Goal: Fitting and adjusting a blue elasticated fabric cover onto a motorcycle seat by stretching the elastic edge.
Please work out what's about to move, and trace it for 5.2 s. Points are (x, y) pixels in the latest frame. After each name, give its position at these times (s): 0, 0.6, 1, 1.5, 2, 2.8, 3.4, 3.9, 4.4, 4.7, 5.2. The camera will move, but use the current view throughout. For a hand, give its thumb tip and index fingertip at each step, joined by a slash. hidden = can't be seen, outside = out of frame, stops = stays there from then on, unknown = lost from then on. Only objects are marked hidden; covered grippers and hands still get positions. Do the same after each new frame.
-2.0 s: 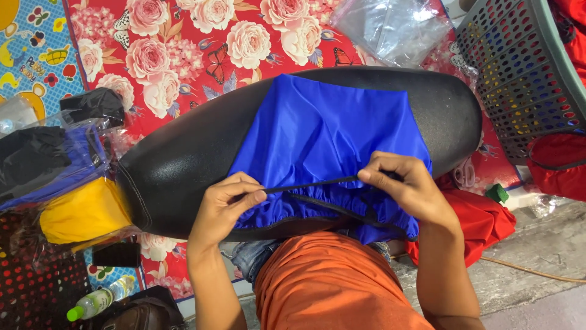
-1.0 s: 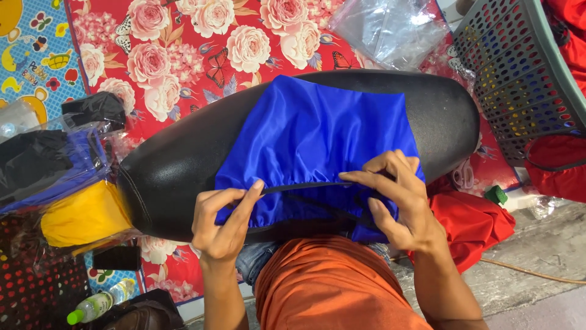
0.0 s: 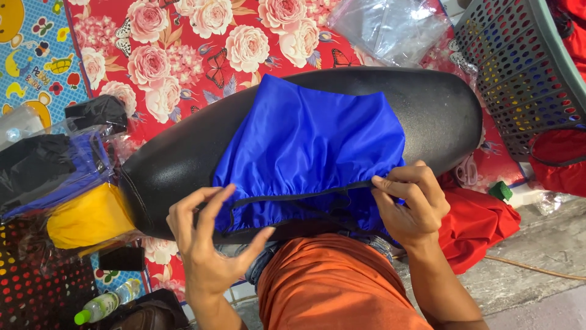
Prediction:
blue elasticated seat cover: (309, 154) (310, 154) (304, 157) (307, 156) (304, 152) (302, 156) (301, 155) (291, 163) (286, 157) (288, 160) (295, 164)
left hand: (272, 222)/(237, 189) (285, 179)/(286, 186) (239, 188)/(241, 199) (236, 189)/(239, 197) (290, 206)/(270, 174) (286, 185)/(290, 187) (289, 189)/(292, 182) (217, 193)/(222, 195) (315, 183)/(309, 182) (282, 178)/(284, 186) (237, 185)/(239, 197)
right hand: (373, 171)/(380, 181) (374, 174)/(372, 184) (393, 160)/(390, 171) (433, 148)/(430, 157) (369, 170)/(352, 168) (395, 153)/(392, 170) (375, 168)/(360, 166) (379, 160)/(381, 169) (377, 163)/(393, 178) (382, 158)/(382, 170) (428, 138)/(421, 153)

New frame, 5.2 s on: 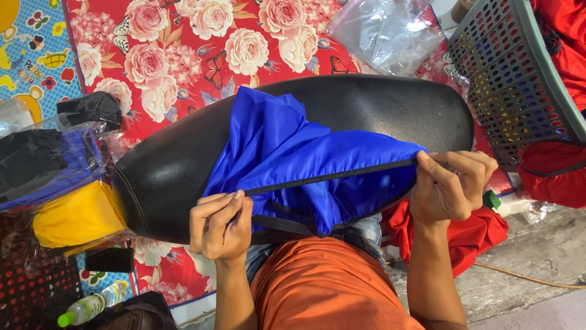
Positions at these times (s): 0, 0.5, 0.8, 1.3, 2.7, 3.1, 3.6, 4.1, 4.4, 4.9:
blue elasticated seat cover: (298, 165) (288, 163) (286, 160) (291, 163) (293, 160) (293, 161) (291, 163) (291, 162) (295, 163) (290, 160)
left hand: (238, 185)/(240, 197) (272, 183)/(283, 173) (281, 181)/(283, 184) (264, 178)/(268, 182) (326, 176)/(329, 179) (276, 187)/(272, 191) (271, 186)/(275, 186) (281, 174)/(284, 182) (273, 170)/(278, 178) (291, 179)/(293, 180)
right hand: (428, 144)/(421, 158) (370, 157)/(366, 158) (348, 180)/(344, 175) (373, 163)/(371, 163) (368, 164)/(371, 177) (396, 154)/(396, 166) (390, 155)/(393, 161) (366, 164)/(362, 169) (380, 152)/(377, 163) (347, 176)/(354, 171)

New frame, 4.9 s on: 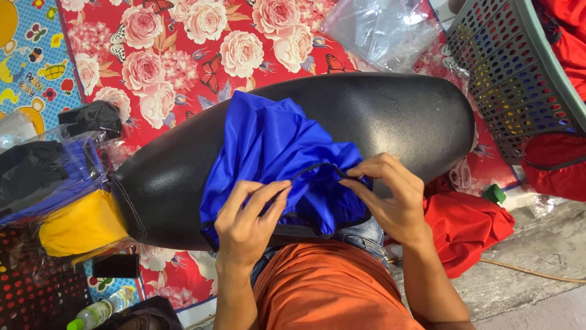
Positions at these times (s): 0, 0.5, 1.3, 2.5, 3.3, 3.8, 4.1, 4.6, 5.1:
blue elasticated seat cover: (282, 165) (286, 164) (285, 165) (287, 168) (284, 167) (286, 166) (277, 168) (282, 169) (289, 175)
left hand: (284, 184)/(285, 185) (316, 217)/(272, 237) (280, 180)/(277, 193) (254, 175)/(262, 185) (286, 190)/(285, 187) (296, 200)/(277, 218) (317, 180)/(317, 190) (259, 186)/(255, 202) (242, 188)/(237, 201)
right hand: (341, 179)/(347, 173) (378, 163)/(392, 183) (373, 156)/(374, 167) (366, 159)/(362, 170) (336, 181)/(339, 174) (365, 168)/(374, 187) (342, 174)/(350, 185) (357, 171)/(357, 180) (375, 149)/(376, 159)

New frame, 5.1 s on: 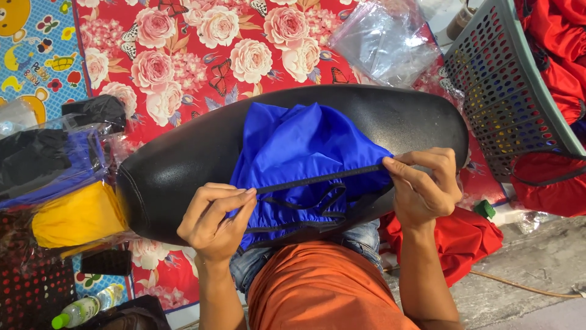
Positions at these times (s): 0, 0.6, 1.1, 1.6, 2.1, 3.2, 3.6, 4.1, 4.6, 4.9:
blue elasticated seat cover: (302, 172) (298, 174) (299, 176) (297, 170) (297, 171) (293, 168) (309, 170) (314, 194) (308, 194) (302, 194)
left hand: (256, 182)/(252, 194) (259, 183)/(264, 189) (252, 178)/(256, 190) (263, 187)/(273, 185) (244, 194)/(258, 196) (259, 165)/(268, 170) (248, 166)/(255, 177) (252, 179)/(250, 185) (256, 180)/(257, 187) (259, 186)/(260, 186)
right hand: (383, 153)/(384, 163) (369, 168)/(363, 180) (379, 163)/(372, 173) (358, 176)/(364, 185) (352, 172)/(357, 183) (323, 195)/(326, 184) (373, 158)/(367, 169) (343, 161)/(334, 159) (314, 190)/(320, 172) (328, 188)/(315, 176)

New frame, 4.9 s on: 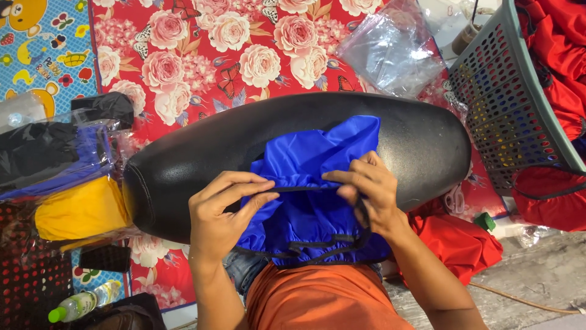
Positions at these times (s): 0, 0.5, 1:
left hand: (270, 185)/(272, 185) (247, 168)/(255, 177) (222, 185)/(222, 183)
right hand: (337, 189)/(324, 177) (348, 153)/(350, 184) (378, 171)/(374, 164)

